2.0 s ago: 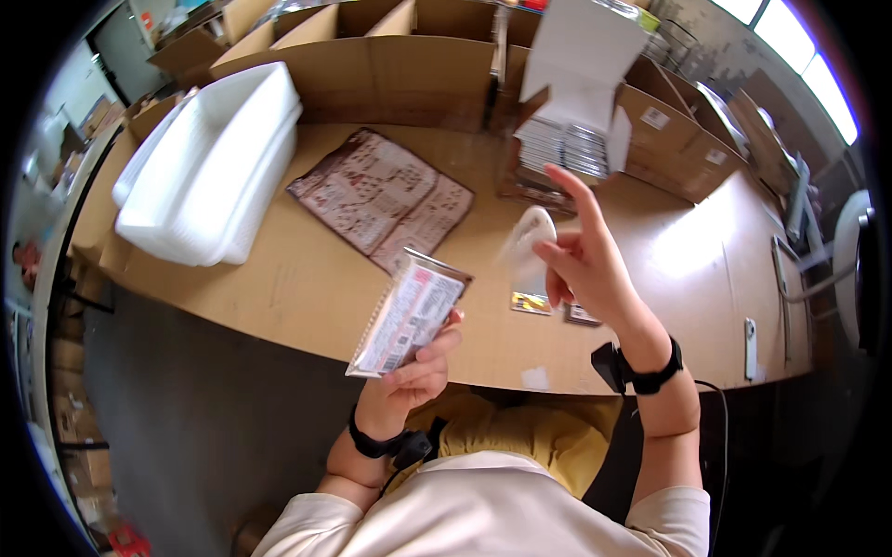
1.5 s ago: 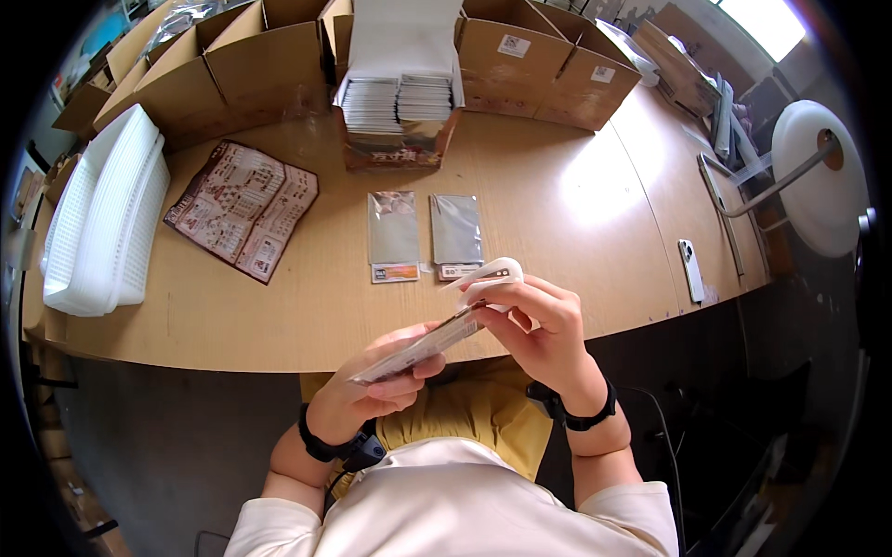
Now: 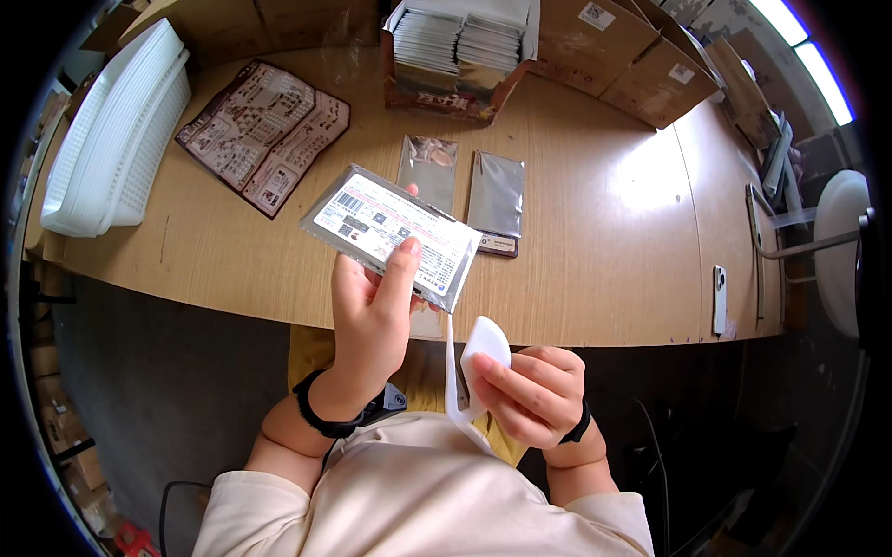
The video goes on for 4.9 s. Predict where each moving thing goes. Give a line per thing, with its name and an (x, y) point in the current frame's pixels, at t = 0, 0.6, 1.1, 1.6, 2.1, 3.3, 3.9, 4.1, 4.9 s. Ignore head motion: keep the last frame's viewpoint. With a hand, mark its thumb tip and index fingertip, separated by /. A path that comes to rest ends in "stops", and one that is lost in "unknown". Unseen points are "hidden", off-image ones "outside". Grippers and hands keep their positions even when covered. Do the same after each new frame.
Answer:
silver foil card packet: (393, 237) (396, 238) (406, 256) (409, 267) (430, 284) (450, 297) (451, 278) (447, 275) (450, 247)
white plastic letter opener: (478, 362) (487, 332) (502, 311) (507, 309) (532, 279) (588, 268) stops
left hand: (409, 245)/(398, 199) (421, 260)/(422, 238) (444, 281)/(442, 270) (446, 293)/(444, 273) (463, 315)/(464, 292) (468, 330)/(487, 269) (426, 271)/(480, 244) (414, 263)/(477, 240) (424, 256)/(458, 234)
right hand: (488, 378)/(488, 384) (496, 348)/(500, 359) (511, 335)/(511, 334) (514, 332)/(520, 330) (536, 303)/(542, 298) (522, 363)/(517, 346) (498, 345)/(510, 332) (498, 341)/(509, 325) (491, 358)/(488, 364)

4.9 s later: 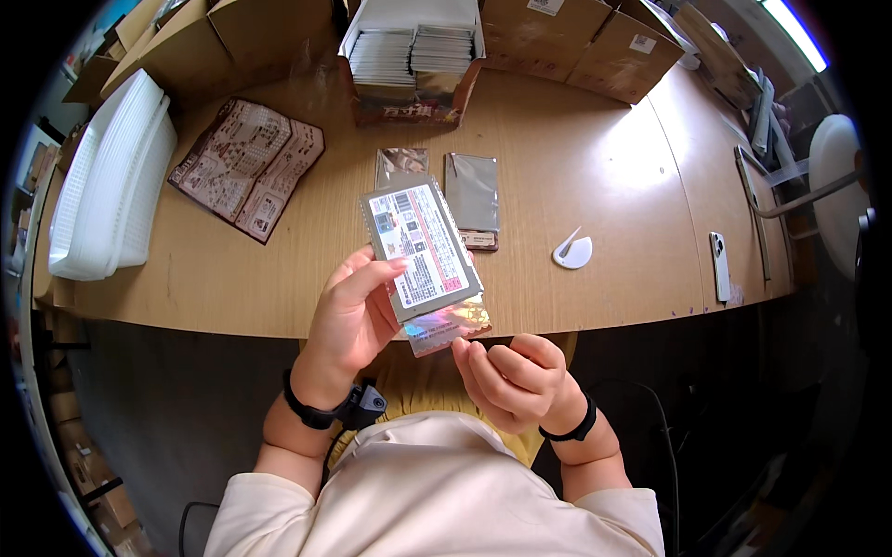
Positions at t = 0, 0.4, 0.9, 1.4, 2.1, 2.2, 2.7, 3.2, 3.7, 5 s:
silver foil card packet: (421, 248) (409, 237) (392, 225) (413, 253) (417, 254) (418, 255) (420, 258) (473, 311) (573, 257) (335, 196)
left hand: (398, 259)/(431, 235) (396, 272)/(416, 232) (379, 248)/(400, 217) (416, 287)/(414, 218) (407, 262)/(417, 237) (407, 261)/(415, 233) (412, 269)/(418, 236) (463, 331)/(467, 300) (427, 304)/(430, 262) (281, 265)/(315, 228)
right hand: (474, 348)/(471, 354) (488, 329)/(498, 322) (487, 338)/(493, 345) (484, 328)/(485, 325) (491, 333)/(489, 340) (491, 333)/(490, 340) (490, 339)/(489, 346) (511, 343)/(513, 338) (581, 307)/(584, 303) (369, 212)/(379, 204)

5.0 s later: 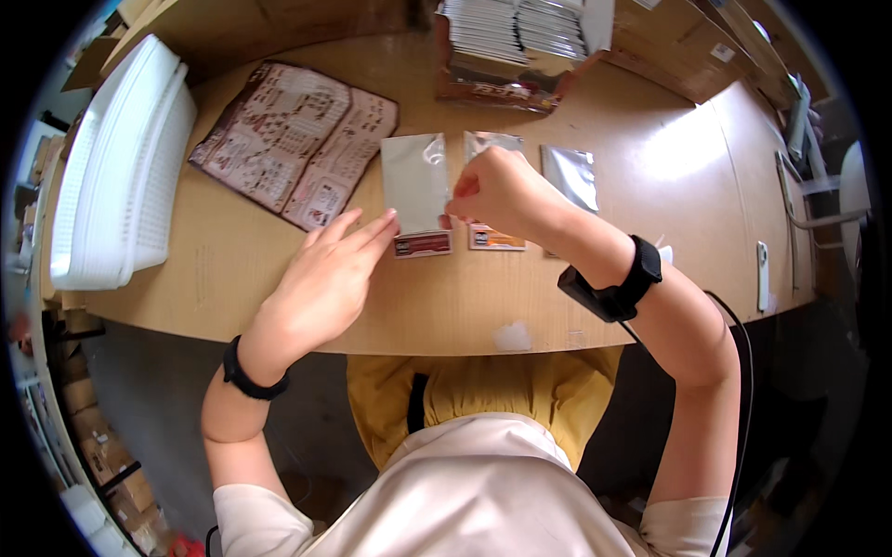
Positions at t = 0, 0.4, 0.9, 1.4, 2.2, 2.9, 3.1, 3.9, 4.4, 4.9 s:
silver foil card packet: (570, 178) (565, 191) (571, 190) (580, 207) (609, 250) (568, 257) (548, 248) (554, 263) (561, 268) (544, 253)
left hand: (348, 268)/(389, 223) (346, 269)/(392, 226) (411, 320)/(457, 267) (562, 268)/(571, 260) (576, 304)/(582, 279) (554, 275)/(553, 251) (530, 267)/(530, 240) (527, 273)/(536, 257) (531, 277)/(540, 259) (529, 278)/(519, 254)
right hand: (458, 206)/(465, 196) (587, 262)/(570, 214) (600, 239)/(583, 201) (607, 251)/(592, 205) (641, 251)/(645, 195) (644, 261)/(649, 220) (625, 326)/(619, 305) (606, 322)/(599, 313) (600, 325)/(596, 318) (595, 315)/(599, 306)

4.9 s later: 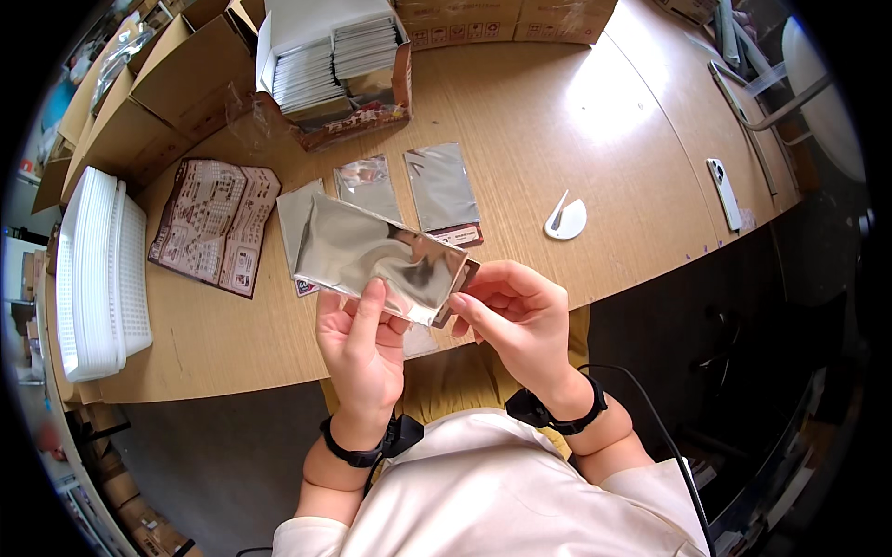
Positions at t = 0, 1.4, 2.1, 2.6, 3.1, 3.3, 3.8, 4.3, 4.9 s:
silver foil card packet: (382, 259) (447, 162) (438, 180) (439, 185) stops
silver foil card packet: hidden hidden hidden hidden hidden hidden hidden (373, 146) (359, 278)
left hand: (375, 285)/(362, 266) (383, 330)/(368, 295) (447, 362)/(438, 320) (465, 335)/(454, 281) (467, 328)/(449, 269) (466, 325)/(449, 275) (258, 315)/(261, 310) (269, 324)/(309, 278) (339, 289)/(354, 270)
right hand: (456, 301)/(460, 291) (483, 169)/(495, 173) (470, 182)/(482, 181) (472, 190)/(488, 185) (474, 195)/(491, 192) (477, 177)/(492, 165) (338, 101)/(341, 84) (462, 171)/(455, 152) (563, 237)/(591, 209)

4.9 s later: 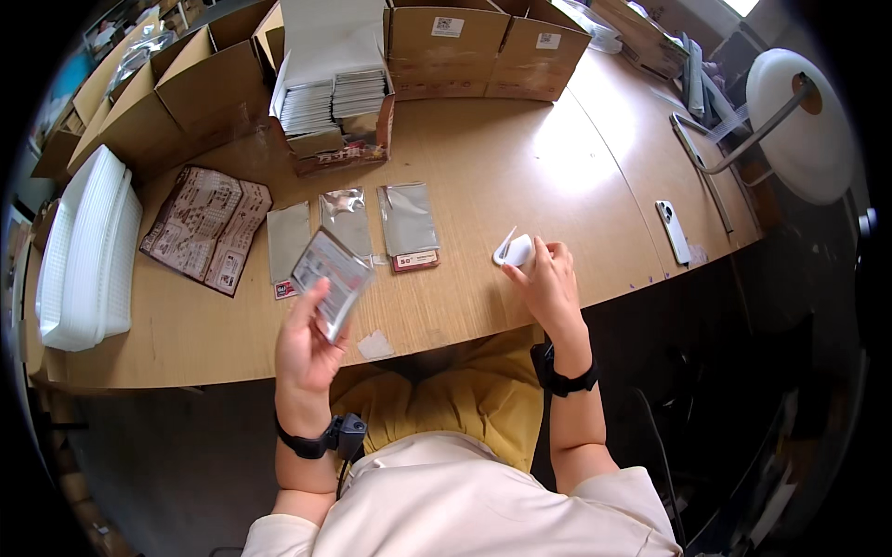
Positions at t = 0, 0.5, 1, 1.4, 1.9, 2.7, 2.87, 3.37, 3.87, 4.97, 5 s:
white plastic letter opener: (514, 251) (521, 243) (404, 377) (384, 370) (379, 366) (379, 337) (381, 331) (408, 300) (506, 240) (507, 256) (507, 256)
silver foil card packet: (332, 281) (287, 267) (293, 287) (287, 292) (280, 292) (285, 300) (291, 301) (312, 309) (331, 309) (340, 317) (339, 317)
left hand: (314, 287)/(328, 274) (271, 275)/(287, 254) (276, 301)/(285, 283) (277, 308)/(282, 292) (268, 307)/(275, 289) (316, 321)/(295, 295) (319, 321)/(302, 296) (341, 336)/(323, 303) (349, 335)/(335, 304) (310, 326)/(358, 278) (308, 326)/(355, 277)
right hand: (510, 265)/(537, 242) (506, 255)/(529, 227) (417, 384)/(408, 332) (396, 380)/(389, 335) (391, 377)/(383, 330) (388, 351)/(386, 302) (391, 346)/(391, 295) (414, 314)/(422, 264) (509, 246)/(515, 225) (402, 350)/(390, 338) (398, 350)/(387, 338)

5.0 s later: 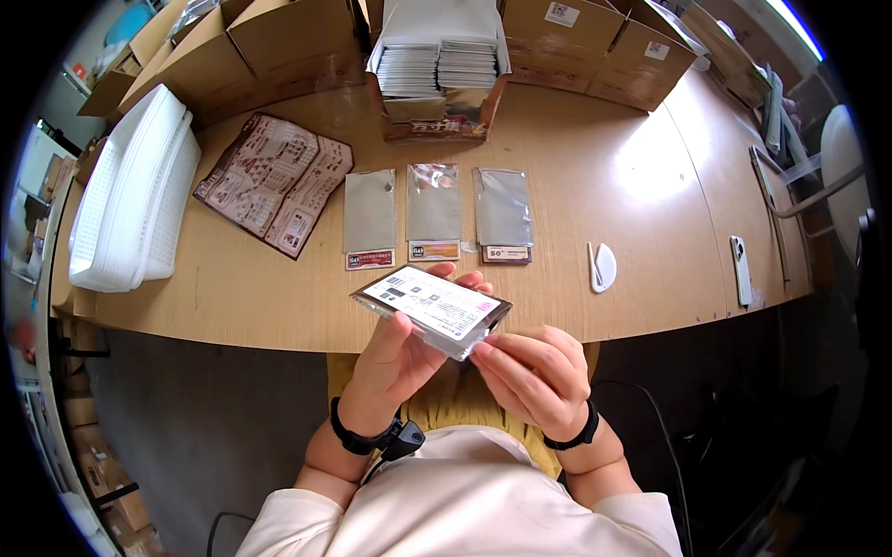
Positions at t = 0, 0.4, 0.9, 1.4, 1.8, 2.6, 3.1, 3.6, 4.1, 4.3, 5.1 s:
silver foil card packet: (431, 309) (417, 304) (402, 277) (421, 254) (434, 259) (494, 335) (573, 249) (500, 203) (468, 216) (389, 184) (313, 210)
creased brown printed leaflet: (275, 181) (275, 181) (275, 181) (275, 181) (275, 181) (275, 181) (275, 181) (266, 182) (228, 202) (225, 205) (205, 221)
left hand: (398, 317)/(449, 266) (391, 317)/(437, 252) (365, 271)/(409, 232) (402, 273)/(384, 248) (412, 281)/(394, 256) (475, 355)/(465, 326) (282, 278)/(268, 249) (296, 249)/(282, 210) (239, 250)/(223, 243) (266, 257)/(247, 229) (269, 272)/(287, 240)
right hand: (487, 354)/(486, 344) (489, 351)/(489, 334) (491, 367)/(486, 364) (488, 344)/(493, 346) (493, 343)/(499, 345) (522, 366)/(524, 339) (590, 295)/(597, 265) (528, 241)/(535, 212) (500, 249)/(506, 219) (423, 211)/(427, 185) (337, 221)/(341, 223)

